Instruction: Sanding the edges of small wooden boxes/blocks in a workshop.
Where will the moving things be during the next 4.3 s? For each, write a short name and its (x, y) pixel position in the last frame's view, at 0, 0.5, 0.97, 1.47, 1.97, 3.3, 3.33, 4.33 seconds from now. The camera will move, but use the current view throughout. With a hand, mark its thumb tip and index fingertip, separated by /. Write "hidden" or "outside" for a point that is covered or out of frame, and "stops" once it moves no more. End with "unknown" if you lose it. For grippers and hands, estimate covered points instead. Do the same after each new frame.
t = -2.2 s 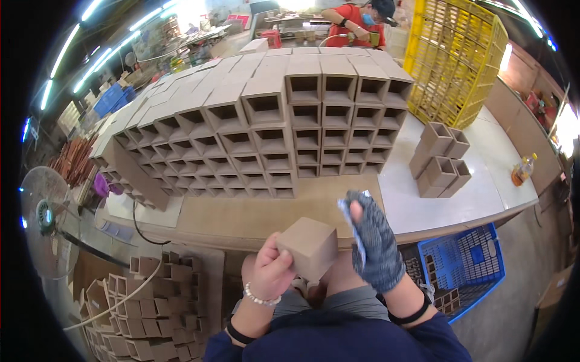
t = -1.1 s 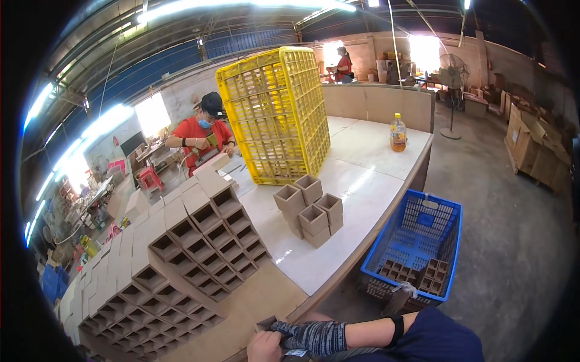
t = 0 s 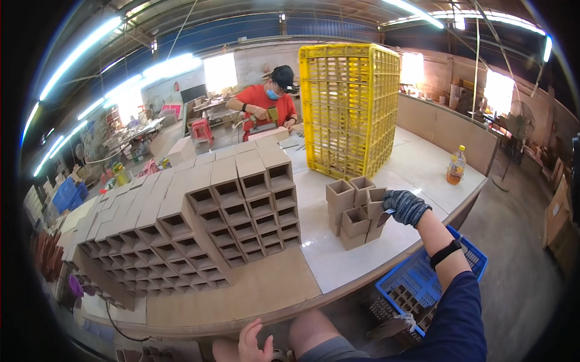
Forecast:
sandpaper sheet with blue-white backing: (385, 215) (390, 209) (307, 274) (278, 271) (279, 264) (281, 299) (285, 292) (282, 291)
left hand: (271, 338)/(260, 324) (259, 341)/(246, 330) outside/(163, 359) unknown
right hand: (391, 211)/(386, 209) (400, 210)/(387, 202) (307, 284)/(294, 274) (276, 281)/(270, 270) (287, 263)/(278, 262) (269, 309)/(260, 299) (277, 299)/(270, 289) (275, 296)/(268, 283)

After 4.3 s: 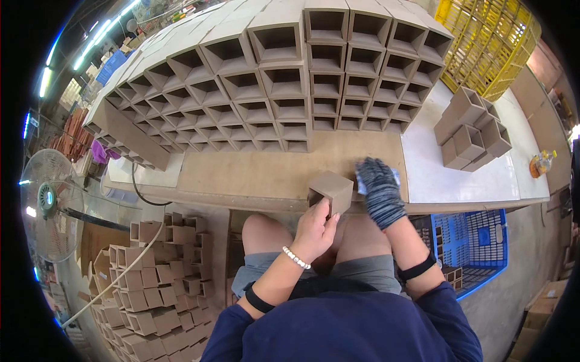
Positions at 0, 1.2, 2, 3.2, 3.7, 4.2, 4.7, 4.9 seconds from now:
small square wooden box: (331, 192) (315, 201) (333, 193) (327, 196) (316, 201) (323, 187) (314, 190) (319, 190)
sandpaper sheet with blue-white backing: (366, 181) (346, 198) (363, 187) (353, 189) (341, 198) (367, 179) (340, 192) (350, 186)
left hand: (336, 219)/(332, 203) (330, 220)/(328, 204) (339, 216)/(333, 200) (334, 222)/(329, 207) (332, 222)/(328, 201) (328, 208)/(321, 191) (328, 214)/(324, 196) (331, 211)/(327, 188)
right hand: (356, 184)/(353, 165) (344, 199)/(335, 178) (356, 184)/(351, 169) (345, 191)/(341, 173) (343, 201)/(332, 179) (371, 181)/(367, 147) (337, 190)/(330, 172) (345, 186)/(339, 166)

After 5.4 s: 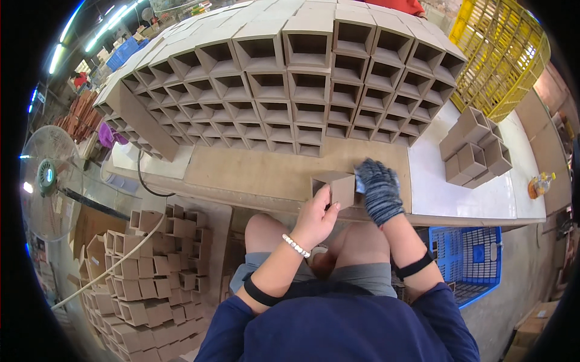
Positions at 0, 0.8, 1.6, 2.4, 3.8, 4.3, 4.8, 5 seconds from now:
small square wooden box: (333, 191) (335, 198) (338, 200) (337, 202) (332, 198) (320, 210) (335, 200) (330, 200)
sandpaper sheet with blue-white backing: (364, 181) (371, 183) (376, 192) (368, 202) (363, 195) (340, 211) (364, 192) (360, 199)
left hand: (335, 206)/(336, 186) (335, 221)/(337, 208) (345, 222)/(340, 221) (344, 226)/(345, 219) (339, 223)/(333, 220) stops
right hand: (357, 179)/(357, 165) (364, 186)/(362, 166) (378, 193)/(379, 175) (366, 203)/(360, 184) (350, 196)/(348, 180) (341, 207)/(338, 189) (361, 195)/(360, 179) (356, 201)/(351, 182)

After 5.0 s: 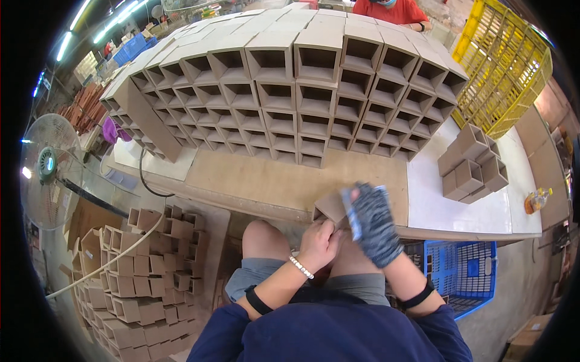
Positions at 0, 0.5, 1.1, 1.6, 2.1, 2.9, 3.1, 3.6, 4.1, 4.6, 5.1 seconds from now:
small square wooden box: (331, 209) (320, 212) (328, 206) (319, 213) (329, 212) (314, 239) (329, 253) (323, 245) (315, 237) (311, 238) (309, 231)
sandpaper sheet with blue-white backing: (361, 210) (345, 217) (361, 205) (339, 218) (381, 194) (333, 256) (354, 209) (355, 216) (339, 224) (352, 218) (358, 203)
left hand: (339, 232)/(334, 229) (337, 232)/(331, 226) (334, 227)/(333, 216) (340, 232)/(336, 225) (327, 221)/(329, 209) (309, 219)/(327, 222) (314, 222)/(327, 229) (303, 222)/(316, 225) (296, 217)/(312, 215) (284, 224)/(297, 229) (274, 215)/(297, 207)
right hand: (356, 212)/(353, 192) (342, 219)/(336, 199) (365, 204)/(365, 177) (335, 223)/(333, 203) (378, 199)/(375, 181) (333, 266)/(315, 252) (345, 224)/(336, 208) (348, 227)/(341, 207) (340, 232)/(335, 204) (351, 223)/(344, 197) (362, 221)/(356, 188)

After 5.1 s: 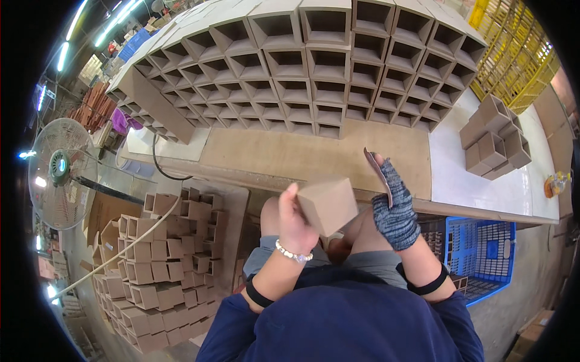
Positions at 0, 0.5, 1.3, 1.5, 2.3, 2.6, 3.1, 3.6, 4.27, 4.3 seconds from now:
small square wooden box: (328, 205) (338, 215) (337, 213) (326, 216) (330, 209) (322, 212) (339, 229) (335, 230) (345, 230) (346, 228)
sandpaper sheet with blue-white backing: (378, 176) (374, 196) (366, 195) (346, 204) (358, 194) (381, 184) (381, 180) (374, 202) (381, 172) (387, 170)
left hand: (290, 190)/(315, 181) (318, 194)/(333, 195) (303, 192)/(330, 188) (304, 196)/(321, 196) (304, 191)/(317, 201) (297, 189)/(324, 185) (336, 207)/(358, 210) (336, 205)/(359, 210) (324, 195)/(347, 201) (325, 194)/(347, 200)
right hand: (383, 195)/(376, 159) (373, 213)/(365, 189) (362, 208)/(350, 179) (345, 211)/(337, 192) (358, 203)/(349, 179) (374, 191)/(372, 169) (376, 195)/(367, 174) (369, 225)/(355, 205) (373, 195)/(361, 180) (379, 182)/(371, 165)

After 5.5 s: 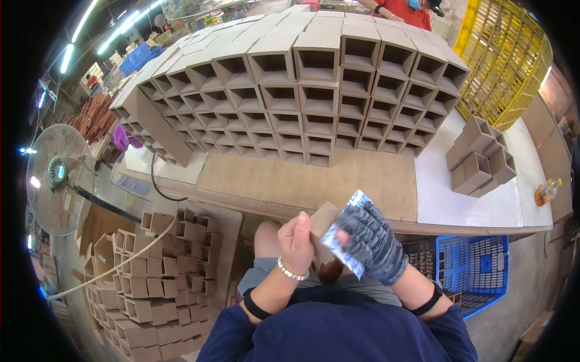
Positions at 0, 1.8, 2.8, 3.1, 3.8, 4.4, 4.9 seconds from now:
small square wooden box: (325, 231) hidden hidden hidden (490, 158) stops
small square wooden box: hidden hidden (101, 292) (102, 294) (319, 212) (327, 207) (337, 203)
sandpaper sheet with blue-white backing: (346, 233) hidden (406, 177) (405, 170) (407, 183) (352, 210) (377, 190)
left hand: (303, 214)/(310, 234) (204, 260)/(203, 246) (106, 288)/(102, 288) (100, 292)/(99, 294) (320, 226)/(317, 217) (341, 224)/(338, 214) (341, 224)/(340, 218)
right hand: (355, 232)/(346, 214) (476, 167)/(476, 155) (408, 175)/(403, 167) (412, 180)/(406, 173) (403, 200)/(406, 183) (351, 209)/(346, 195) (370, 200)/(368, 178)

